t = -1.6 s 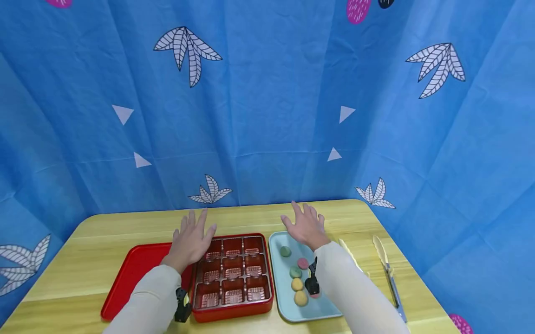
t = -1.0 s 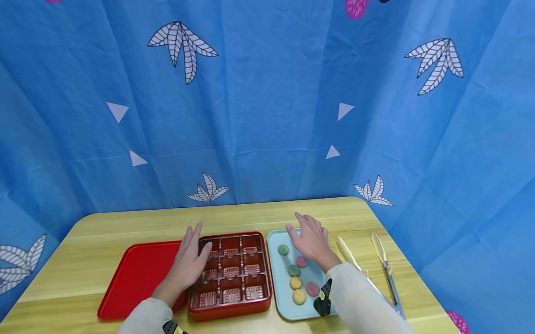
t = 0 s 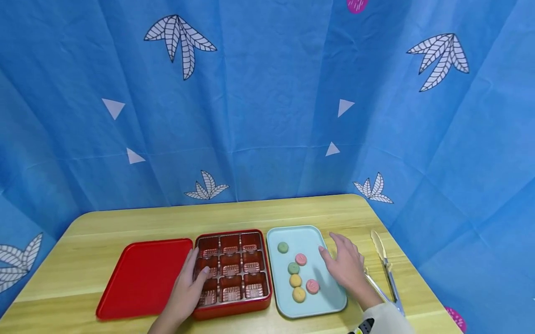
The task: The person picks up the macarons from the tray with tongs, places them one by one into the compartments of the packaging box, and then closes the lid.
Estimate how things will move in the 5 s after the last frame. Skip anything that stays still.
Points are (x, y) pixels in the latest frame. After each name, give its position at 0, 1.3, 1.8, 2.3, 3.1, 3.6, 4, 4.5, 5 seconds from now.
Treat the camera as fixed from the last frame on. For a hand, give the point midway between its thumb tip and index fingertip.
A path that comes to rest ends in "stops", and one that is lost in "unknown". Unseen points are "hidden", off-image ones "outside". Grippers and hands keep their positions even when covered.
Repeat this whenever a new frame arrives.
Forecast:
cream-tipped metal tongs: (379, 271) (376, 270) (376, 270) (376, 269) (368, 268) (364, 269) (361, 268) (357, 266) (349, 265)
left hand: (206, 253) (203, 276) stops
right hand: (327, 238) (380, 267) (372, 271) (372, 269) (367, 268) (363, 270) (361, 270) (354, 269) (347, 265)

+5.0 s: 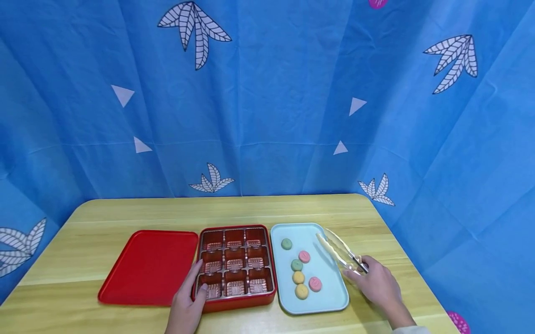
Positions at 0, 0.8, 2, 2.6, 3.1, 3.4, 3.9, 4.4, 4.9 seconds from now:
cream-tipped metal tongs: (354, 264) (335, 261) (324, 259) (321, 259) (321, 259) (320, 259) (321, 259) (322, 261) (323, 263)
right hand: (351, 264) (337, 269) (327, 268) (325, 267) unknown

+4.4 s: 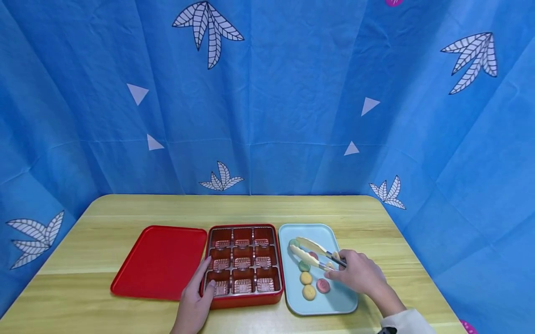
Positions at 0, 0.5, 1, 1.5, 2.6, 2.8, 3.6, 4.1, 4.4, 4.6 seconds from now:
cream-tipped metal tongs: (331, 263) (332, 265) (333, 267) (330, 272) (323, 284) (321, 286) (322, 289) (321, 289) (324, 289) (326, 290)
green macaron: (294, 245) (292, 246) (290, 247) (285, 252) (273, 268) (271, 272) (271, 275) (267, 282) stops
right hand: (334, 271) (334, 273) (335, 275) (330, 282) (322, 293) (323, 297) (322, 300) (322, 301) (324, 298) (327, 298)

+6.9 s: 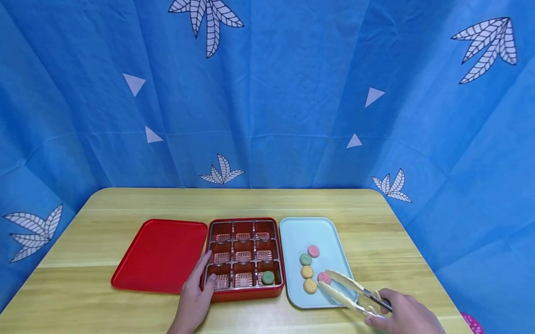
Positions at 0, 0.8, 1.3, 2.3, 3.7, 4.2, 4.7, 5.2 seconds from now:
cream-tipped metal tongs: (368, 302) (368, 302) (366, 299) (344, 286) (329, 275) (321, 272) (315, 268) (312, 262)
pink macaron: (324, 278) (326, 277) (322, 272) (300, 263) (286, 253) (278, 251) (273, 249) (270, 246)
right hand: (371, 313) (371, 314) (368, 310) (348, 296) (333, 284) (325, 281) (319, 276) (315, 271)

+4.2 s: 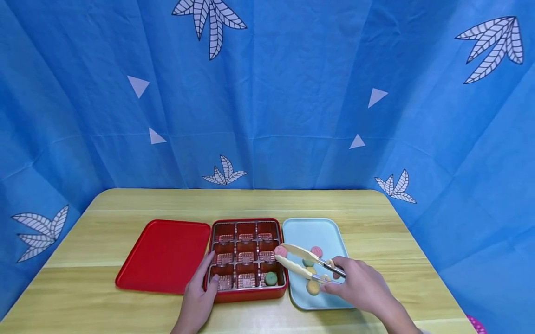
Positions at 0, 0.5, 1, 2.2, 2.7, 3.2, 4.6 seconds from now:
cream-tipped metal tongs: (324, 273) (318, 269) (315, 263) (314, 263) (314, 263) (320, 262) (349, 284)
right hand: (328, 282) (322, 277) (318, 272) (317, 271) (316, 271) (323, 271) (355, 296)

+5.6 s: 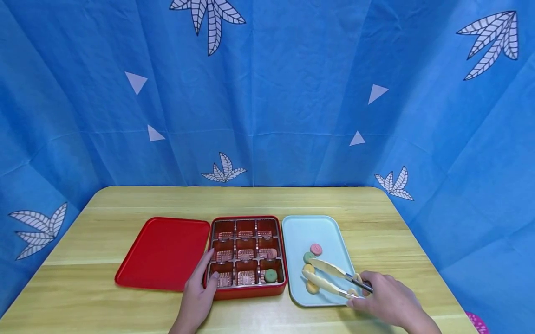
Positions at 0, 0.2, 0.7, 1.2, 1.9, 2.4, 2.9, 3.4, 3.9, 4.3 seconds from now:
cream-tipped metal tongs: (349, 287) (349, 286) (347, 279) (347, 275) (346, 271) (341, 260) (335, 248) (327, 244) (318, 240) (313, 238)
yellow macaron: (308, 270) (308, 270) (308, 270) (308, 269) (305, 263) (300, 252) (296, 240) (288, 234) (280, 229) (276, 228)
right hand: (355, 297) (355, 297) (356, 289) (353, 285) (350, 280) (344, 270) (336, 253) (331, 251) (321, 247) (318, 247)

